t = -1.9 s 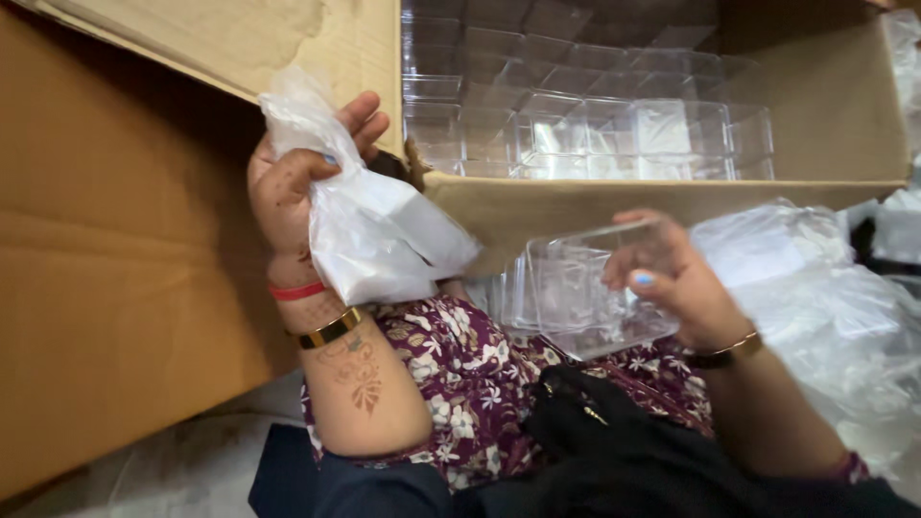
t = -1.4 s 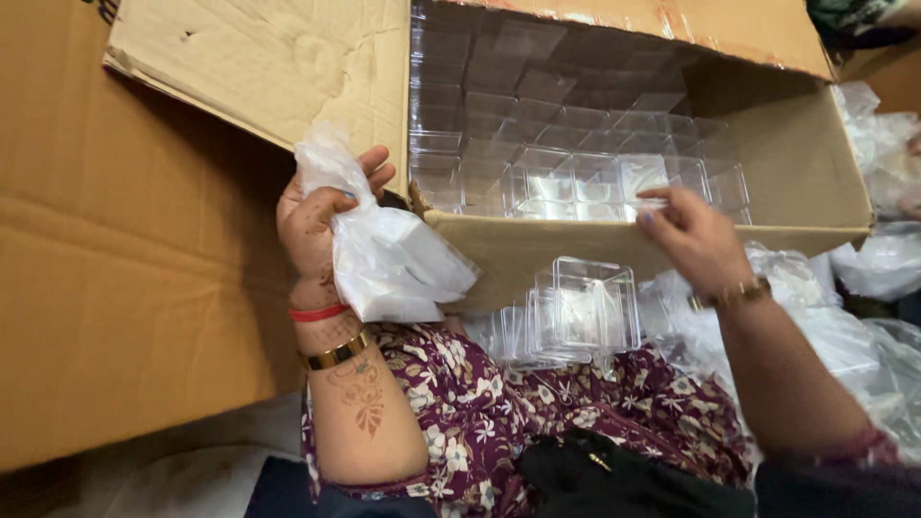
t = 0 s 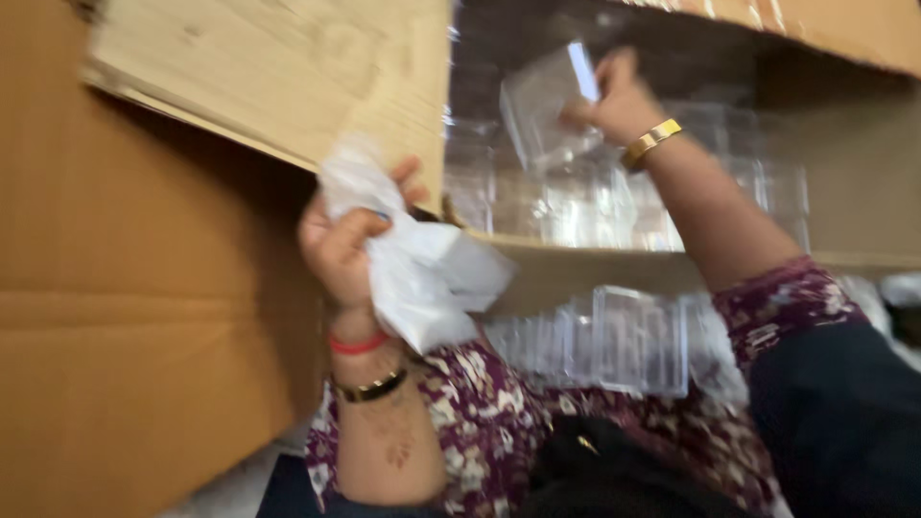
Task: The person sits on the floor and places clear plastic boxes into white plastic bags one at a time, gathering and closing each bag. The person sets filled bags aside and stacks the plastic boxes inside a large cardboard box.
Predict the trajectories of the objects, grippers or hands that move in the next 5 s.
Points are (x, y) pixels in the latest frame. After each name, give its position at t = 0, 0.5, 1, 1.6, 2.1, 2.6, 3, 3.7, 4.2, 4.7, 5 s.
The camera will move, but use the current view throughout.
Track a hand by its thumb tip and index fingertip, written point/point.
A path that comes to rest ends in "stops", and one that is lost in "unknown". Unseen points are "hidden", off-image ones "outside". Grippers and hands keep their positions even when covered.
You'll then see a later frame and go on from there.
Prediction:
bunch of white plastic bags: (414, 259) (539, 365) (541, 403) (506, 375) (534, 369) (535, 371) (640, 444) (675, 488) (709, 500) outside outside
clear plastic box: (640, 341) (640, 341) (640, 341) (640, 341) (614, 309) (623, 268) (653, 325) (720, 387) stops
clear plastic box: (550, 108) (681, 340) (656, 322) (594, 307) (635, 264) (658, 244) (670, 298) (801, 401) stops
left hand: (377, 226)/(380, 166) (538, 340)/(575, 269) (513, 368)/(535, 296) (475, 341)/(469, 289) (523, 311)/(536, 305) (504, 322)/(499, 285) (606, 424)/(627, 328) (634, 457)/(656, 418) outside/(671, 500) (668, 510)/(660, 488) (675, 507)/(661, 498)
right hand: (557, 110)/(600, 66) (720, 329)/(703, 300) (758, 313)/(658, 302) (696, 281)/(619, 281) (619, 275)/(566, 266) (691, 282)/(647, 270) (708, 338)/(713, 276) (776, 493)/(838, 412) (774, 458)/(756, 427) (714, 484)/(696, 448) (709, 475)/(694, 452)

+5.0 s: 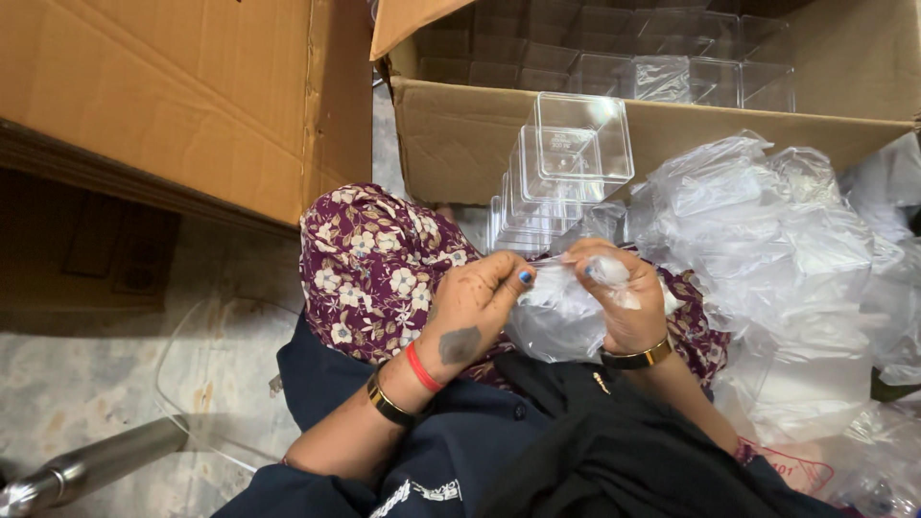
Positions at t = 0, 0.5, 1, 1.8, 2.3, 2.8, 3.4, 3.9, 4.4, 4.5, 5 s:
bunch of white plastic bags: (561, 305) (578, 292) (583, 167) (496, 365) (654, 402) (874, 397) (678, 334) (605, 311) (597, 313) (592, 312) (571, 305)
clear plastic box: (583, 138) (583, 138) (583, 138) (553, 260) (603, 376) outside (884, 310) hidden hidden hidden hidden
white plastic bag: hidden (537, 246) (619, 26) (541, 271) (607, 357) outside (887, 304) hidden hidden hidden hidden
left hand: (528, 273)/(527, 278) (460, 178)/(473, 199) (520, 125)/(517, 112) (505, 148)/(515, 144) (569, 265)/(579, 266) (553, 287)/(558, 250) (574, 298)/(587, 281) (574, 295)/(571, 259) (567, 282)/(564, 279) (565, 281)/(561, 287) (463, 187)/(477, 212)
right hand: (579, 274)/(576, 263) (634, 254)/(614, 246) (640, 142)/(631, 106) (582, 252)/(580, 268) (629, 415)/(622, 347) outside (738, 299)/(709, 272) (698, 281)/(637, 249) (634, 283)/(631, 280) (626, 282)/(622, 277) (610, 277)/(607, 288)

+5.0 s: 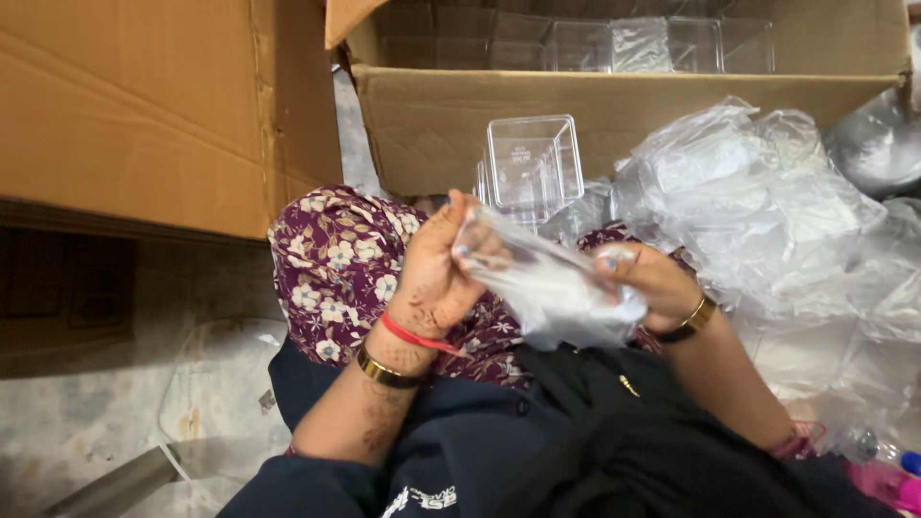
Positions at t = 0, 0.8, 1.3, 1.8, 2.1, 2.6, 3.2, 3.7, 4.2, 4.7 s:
bunch of white plastic bags: (568, 299) (564, 255) (554, 349) (726, 325) (754, 349) (591, 289) (579, 294) (579, 309) (562, 259) (563, 252)
clear plastic box: (534, 161) (531, 193) (536, 260) (807, 251) (863, 261) hidden hidden hidden hidden hidden
white plastic bag: (525, 262) (532, 197) (536, 255) (810, 244) (866, 254) hidden hidden hidden hidden hidden
white plastic bag: hidden hidden hidden hidden hidden hidden hidden (551, 266) (534, 173) (532, 200)
left hand: (450, 191)/(466, 216) (486, 150)/(489, 130) (468, 164)/(475, 157) (493, 234)/(475, 195) (486, 251)/(473, 215) (555, 264)/(553, 256) (546, 260)/(551, 249) (482, 221)/(499, 230) (480, 136)/(476, 127) (480, 165)/(486, 153)
right hand: (603, 264)/(601, 274) (588, 170)/(583, 158) (582, 220)/(575, 200) (812, 290)/(895, 279) (861, 287)/outside (641, 241)/(594, 238) (594, 248)/(596, 241) (642, 233)/(571, 273) (569, 130)/(569, 116) (551, 166)/(548, 155)

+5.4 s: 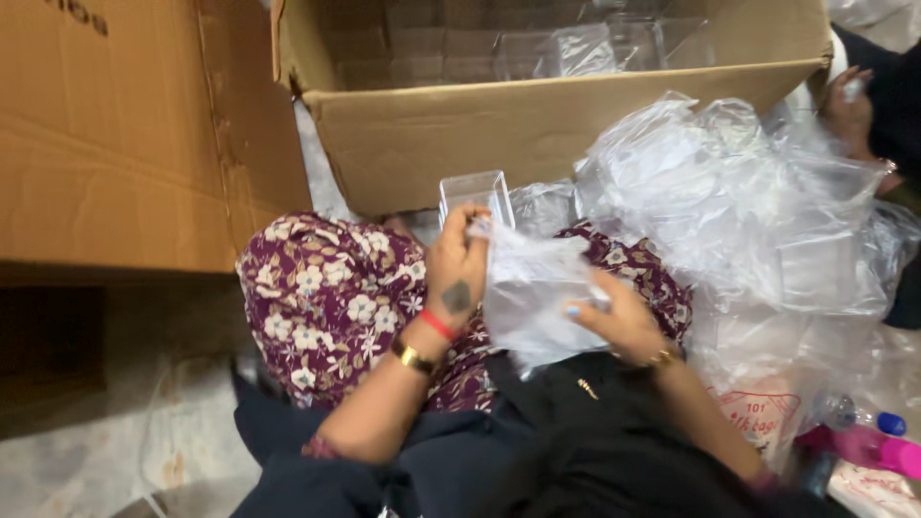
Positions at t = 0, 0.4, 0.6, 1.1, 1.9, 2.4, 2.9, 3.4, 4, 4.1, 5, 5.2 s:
bunch of white plastic bags: (561, 342) (818, 376) (776, 378) (779, 431) (546, 252) (537, 265) (525, 274) (532, 265) (517, 282) (516, 283) (763, 370) (737, 373)
clear plastic box: (535, 299) outside outside (831, 251) (831, 251) (831, 251) hidden hidden hidden hidden hidden hidden
clear plastic box: (475, 199) (475, 199) (475, 199) (475, 199) (475, 199) (475, 199) (475, 199) (476, 211) (500, 206) (501, 205) (712, 283) hidden
white plastic bag: (535, 291) outside outside (831, 248) (831, 248) (831, 248) hidden hidden hidden hidden hidden hidden
white plastic bag: hidden hidden hidden hidden hidden hidden (488, 220) (483, 209) (522, 212) (524, 212) (710, 277) hidden
left hand: (478, 228)/(477, 213) (456, 257)/(444, 234) (477, 267)/(468, 243) (469, 271)/(464, 251) (528, 222)/(528, 218) (499, 213)/(500, 222) (419, 168)/(430, 178) (436, 185)/(440, 182) (454, 192)/(452, 188) (455, 190)/(451, 185) (425, 157)/(448, 169) (434, 161)/(456, 173)
right hand: (577, 307)/(578, 275) (898, 299)/outside (876, 299)/outside (845, 360)/(908, 361) (589, 178)/(554, 175) (544, 206)/(543, 207) (543, 217)/(528, 221) (506, 168)/(494, 161) (519, 185)/(504, 180) (518, 180)/(499, 178) (731, 320)/(769, 293) (729, 347)/(767, 331)

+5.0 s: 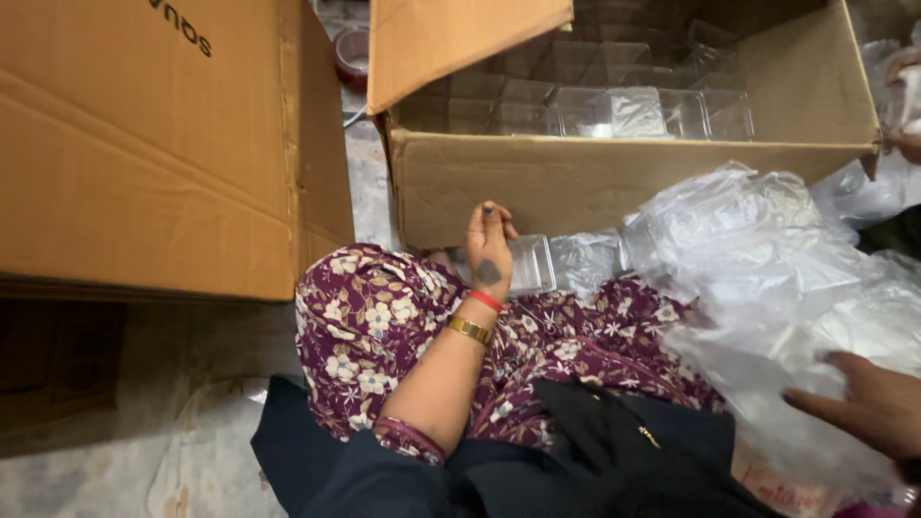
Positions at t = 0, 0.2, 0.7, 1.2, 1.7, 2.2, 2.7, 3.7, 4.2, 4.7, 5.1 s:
bunch of white plastic bags: (813, 446) (777, 444) (636, 355) (619, 315) (600, 317) (600, 313) (566, 328) (574, 327) (564, 340) (585, 313) (586, 356)
clear plastic box: (521, 263) (521, 263) (521, 263) (521, 263) (521, 263) (521, 263) (521, 263) (546, 305) (552, 318) (589, 370) (566, 332)
white plastic bag: hidden hidden hidden hidden hidden hidden (534, 279) (548, 302) (549, 308) (586, 360) (558, 310)
left hand: (491, 206)/(510, 218) (497, 209)/(516, 222) (572, 275)/(599, 246) (593, 301)/(593, 280) (579, 269)/(579, 273) (579, 274)/(578, 282) (490, 228)/(492, 222) (497, 238)/(493, 233) (499, 243)/(500, 232) (576, 308)/(590, 306) (492, 220)/(499, 222)
right hand: (782, 392)/(815, 366) (770, 417)/(806, 403) (614, 322)/(599, 314) (635, 265)/(617, 261) (612, 283)/(605, 275) (629, 268)/(618, 276) (560, 274)/(555, 269) (541, 260)/(536, 247) (564, 250)/(559, 238) (573, 239)/(569, 241) (587, 302)/(582, 271)

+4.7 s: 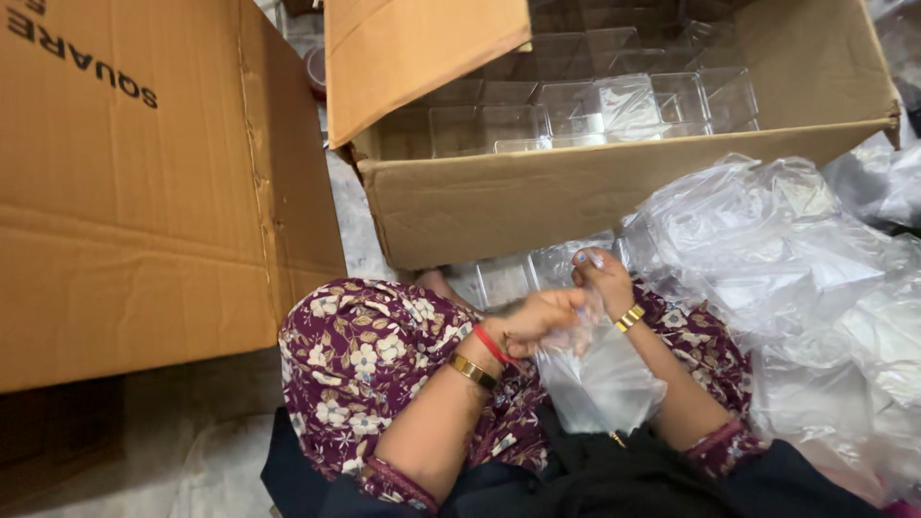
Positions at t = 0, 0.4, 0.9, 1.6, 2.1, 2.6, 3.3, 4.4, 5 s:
bunch of white plastic bags: (590, 324) (592, 376) (837, 469) (745, 419) (587, 335) (586, 330) (580, 332) (530, 307) (554, 294)
clear plastic box: (597, 386) (570, 350) (809, 365) hidden hidden hidden hidden hidden hidden
clear plastic box: (507, 281) (507, 281) (507, 281) (507, 281) (507, 281) (507, 281) (507, 281) (515, 286) (531, 282)
white plastic bag: (594, 374) (560, 326) (809, 365) hidden hidden hidden hidden hidden hidden
left hand: (579, 324)/(593, 320) (484, 236)/(492, 237) (472, 233)/(476, 230) (525, 239)/(542, 237) (576, 278)/(572, 276) (571, 283)/(570, 281) (566, 276)/(564, 276) (468, 253)/(466, 246) (474, 243)/(480, 238)
right hand: (571, 247)/(567, 249) (588, 321)/(582, 283) (807, 405)/(853, 346) (697, 349)/(666, 352) (644, 253)/(599, 260) (633, 258)/(602, 263) (611, 266)/(601, 265) (532, 241)/(530, 234) (530, 252)/(520, 247)

